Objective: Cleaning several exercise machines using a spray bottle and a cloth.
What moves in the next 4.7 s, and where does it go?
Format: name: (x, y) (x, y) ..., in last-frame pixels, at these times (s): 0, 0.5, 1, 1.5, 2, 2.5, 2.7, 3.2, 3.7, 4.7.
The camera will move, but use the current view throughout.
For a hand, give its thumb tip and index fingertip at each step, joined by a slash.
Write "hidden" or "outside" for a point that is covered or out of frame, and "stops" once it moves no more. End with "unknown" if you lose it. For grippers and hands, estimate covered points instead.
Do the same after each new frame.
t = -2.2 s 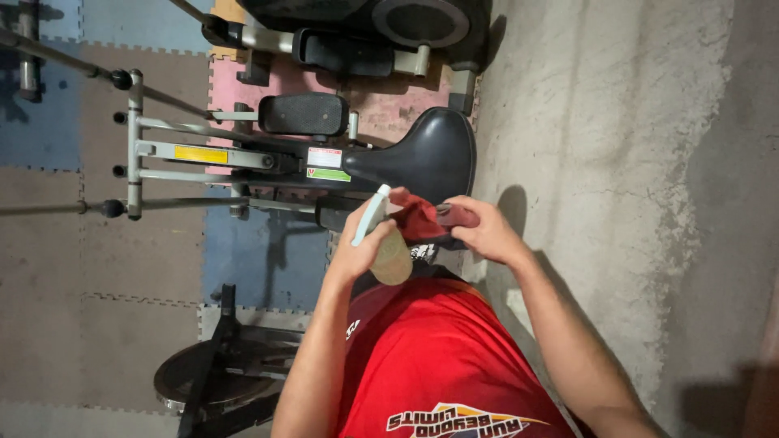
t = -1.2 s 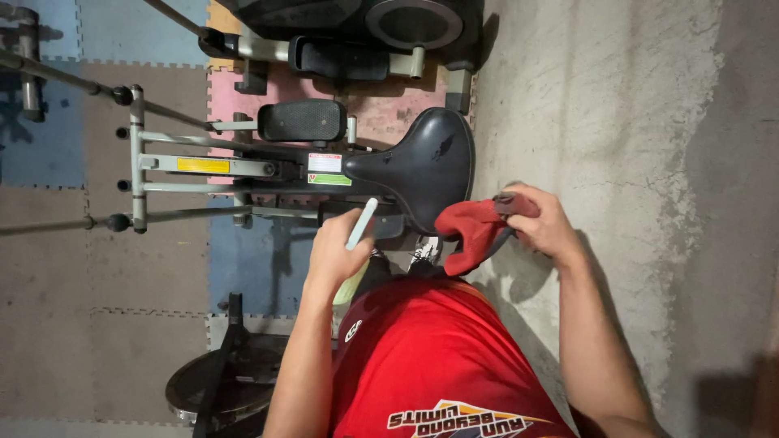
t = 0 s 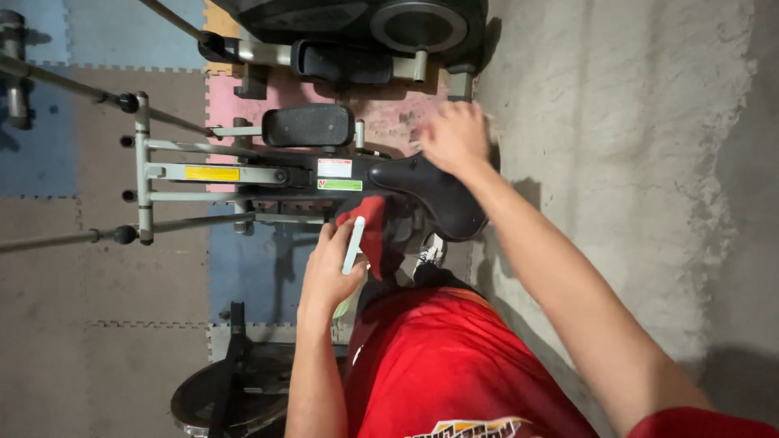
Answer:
spray bottle with pale green liquid: (348, 274) (328, 274) (335, 272) (339, 270) (374, 274) (386, 272) (395, 276) (409, 271) (417, 274) (330, 296)
red and beige cleaning cloth: (436, 129) (435, 200) (368, 155) (451, 217) (444, 132) (470, 166) (467, 122) (466, 178) (486, 128) (410, 206)
red and black seat cover: (375, 234) (356, 235) (364, 238) (366, 233) (403, 233) (416, 237) (425, 236) (428, 229) (428, 235) (351, 261)
left hand: (361, 259)/(355, 219) (341, 260)/(338, 226) (347, 270)/(348, 231) (350, 269)/(349, 227) (386, 268)/(388, 225) (405, 258)/(405, 226) (411, 261)/(410, 226) (423, 257)/(417, 218) (426, 267)/(417, 224) (340, 296)/(340, 250)
right hand: (424, 125)/(436, 126) (428, 233)/(413, 199) (353, 170)/(367, 162) (453, 245)/(431, 208) (421, 140)/(428, 127) (463, 177)/(461, 146) (461, 123)/(463, 101) (462, 190)/(463, 163) (486, 118)/(481, 110) (412, 223)/(415, 191)

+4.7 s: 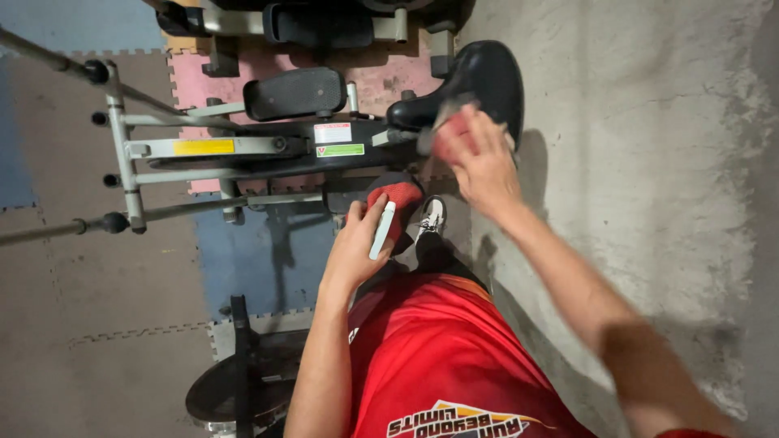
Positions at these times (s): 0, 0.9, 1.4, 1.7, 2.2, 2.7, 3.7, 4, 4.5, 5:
spray bottle with pale green liquid: (377, 243) (374, 231) (407, 215) (420, 209) (419, 221) (400, 240) (371, 267) (388, 257) (458, 225) (468, 163)
red and beige cleaning cloth: (456, 134) (417, 93) (477, 83) (482, 111) (453, 126) (429, 95) (472, 176) (487, 188) (534, 166) (575, 39)
red and black seat cover: (396, 203) (389, 186) (420, 172) (434, 166) (431, 178) (410, 197) (398, 228) (428, 211) (493, 190) (511, 79)
left hand: (388, 243)/(382, 193) (386, 231)/(374, 181) (416, 215)/(405, 167) (430, 209)/(419, 159) (429, 219)/(414, 172) (410, 238)/(396, 192) (380, 259)/(380, 220) (400, 250)/(409, 207) (467, 228)/(489, 181) (476, 155)/(484, 108)
right hand: (458, 153)/(462, 115) (406, 92)/(420, 92) (468, 100)/(465, 69) (480, 125)/(468, 98) (450, 153)/(434, 121) (418, 116)/(416, 83) (479, 197)/(463, 170) (493, 194)/(502, 179) (522, 189)/(500, 161) (553, 64)/(539, 27)

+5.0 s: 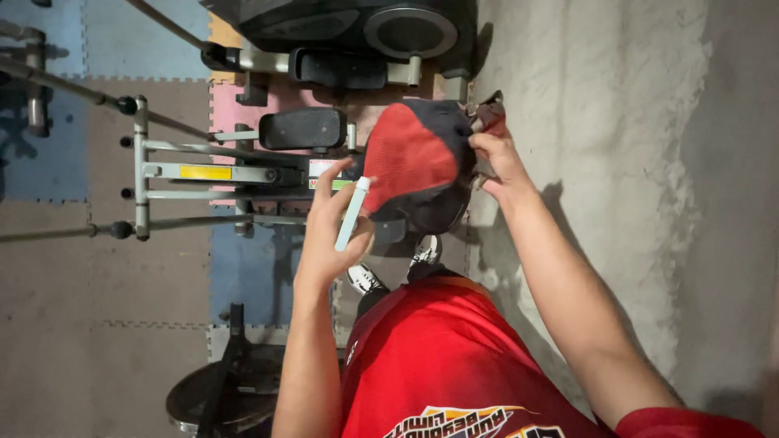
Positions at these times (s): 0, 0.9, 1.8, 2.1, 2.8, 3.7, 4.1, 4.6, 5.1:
spray bottle with pale green liquid: (352, 229) (343, 228) (343, 214) (348, 222) (382, 240) (344, 208) (338, 214) (334, 222) (336, 222)
red and beige cleaning cloth: (489, 122) (503, 121) (504, 170) (499, 155) (473, 235) (463, 239) (427, 162) (353, 140) (348, 135)
red and black seat cover: (414, 156) (427, 146) (425, 133) (424, 138) (427, 165) (418, 165) (417, 163) (413, 173) (411, 175)
left hand: (361, 223)/(371, 183) (360, 210)/(367, 184) (368, 186)/(374, 154) (373, 196)/(379, 167) (372, 205)/(378, 173) (323, 175)/(340, 150) (338, 174)/(343, 168) (330, 184)/(335, 178) (336, 191)/(337, 171)
right hand: (469, 141)/(459, 108) (484, 145)/(471, 118) (499, 159)/(496, 157) (479, 156)/(490, 146) (456, 234)/(451, 231) (450, 238)/(458, 229) (418, 170)/(422, 142) (368, 148)/(355, 142) (362, 146)/(348, 139)

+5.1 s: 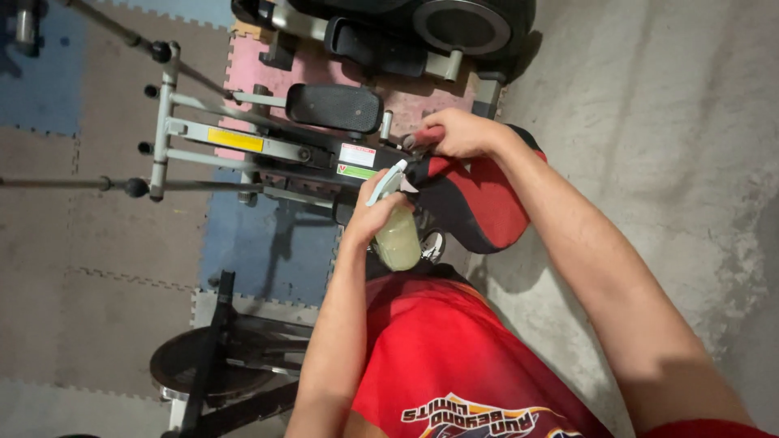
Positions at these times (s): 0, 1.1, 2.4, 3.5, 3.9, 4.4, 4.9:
spray bottle with pale green liquid: (396, 229) (400, 233) (401, 224) (386, 243) (386, 279) (354, 262) (343, 241)
red and beige cleaning cloth: (424, 140) (407, 141) (460, 225) (509, 194) (472, 217) (388, 261) (371, 188)
red and black seat cover: (477, 192) (480, 191) (480, 176) (472, 187) stops
left hand: (402, 197)/(405, 177) (396, 196)/(402, 186) (406, 226)/(432, 171) (396, 223)/(393, 183) (393, 258)/(391, 242) (366, 240)/(367, 238) (349, 232)/(352, 217)
right hand: (437, 155)/(421, 144) (418, 156)/(399, 142) (461, 233)/(458, 211) (500, 190)/(526, 181) (467, 212)/(477, 198) (392, 261)/(386, 247) (377, 196)/(363, 179)

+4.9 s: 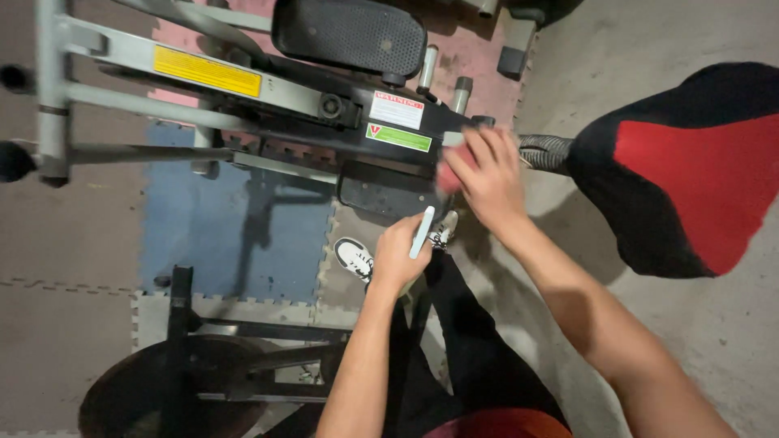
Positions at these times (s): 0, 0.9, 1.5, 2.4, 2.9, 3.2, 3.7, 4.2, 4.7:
spray bottle with pale green liquid: (414, 253) (410, 234) (416, 231) (415, 248) (434, 237) (487, 204) (469, 201) (438, 211) (414, 217)
red and beige cleaning cloth: (460, 168) (470, 124) (482, 120) (489, 135) (501, 198) (516, 194) (494, 183) (451, 178) (419, 120)
left hand: (424, 239)/(427, 214) (419, 225)/(420, 199) (421, 224)/(425, 199) (422, 241)/(423, 215) (443, 229)/(445, 203) (492, 198)/(506, 158) (477, 197)/(478, 161) (447, 199)/(446, 177) (421, 204)/(418, 183)
right hand: (465, 180)/(451, 153) (459, 127)/(468, 121) (450, 143)/(456, 126) (464, 160)/(466, 143) (511, 194)/(521, 181) (529, 180)/(519, 194) (516, 165)/(544, 155) (447, 180)/(451, 169) (407, 148)/(410, 113)

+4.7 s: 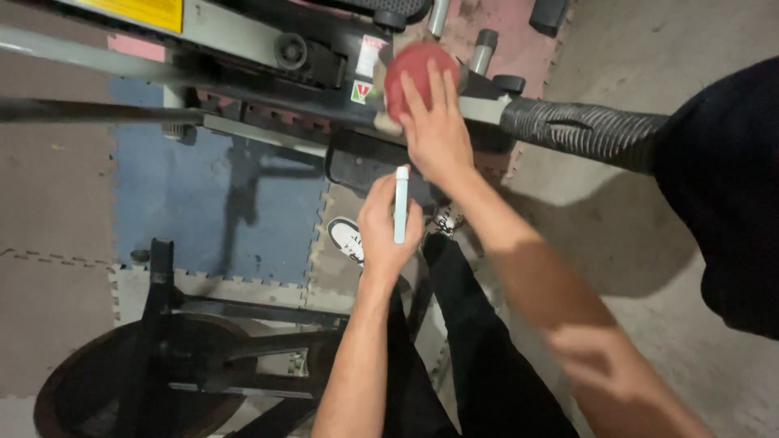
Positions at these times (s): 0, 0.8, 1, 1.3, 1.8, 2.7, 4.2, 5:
spray bottle with pale green liquid: (399, 217) (341, 245) (321, 246) (279, 258) (233, 261) (244, 246) (259, 236) (356, 217)
red and beige cleaning cloth: (416, 80) (388, 101) (409, 120) (263, 109) (304, 117) (252, 117) (241, 99) (402, 132)
left hand: (409, 199)/(407, 171) (348, 224)/(340, 196) (330, 222)/(316, 199) (286, 232)/(272, 213) (236, 237)/(220, 217) (245, 225)/(231, 204) (257, 217)/(244, 204) (345, 189)/(344, 179)
right hand: (399, 119)/(404, 70) (395, 149)/(367, 111) (418, 155)/(390, 131) (283, 141)/(247, 123) (316, 168)/(282, 126) (266, 130)/(256, 105) (258, 105)/(256, 91) (406, 151)/(400, 107)

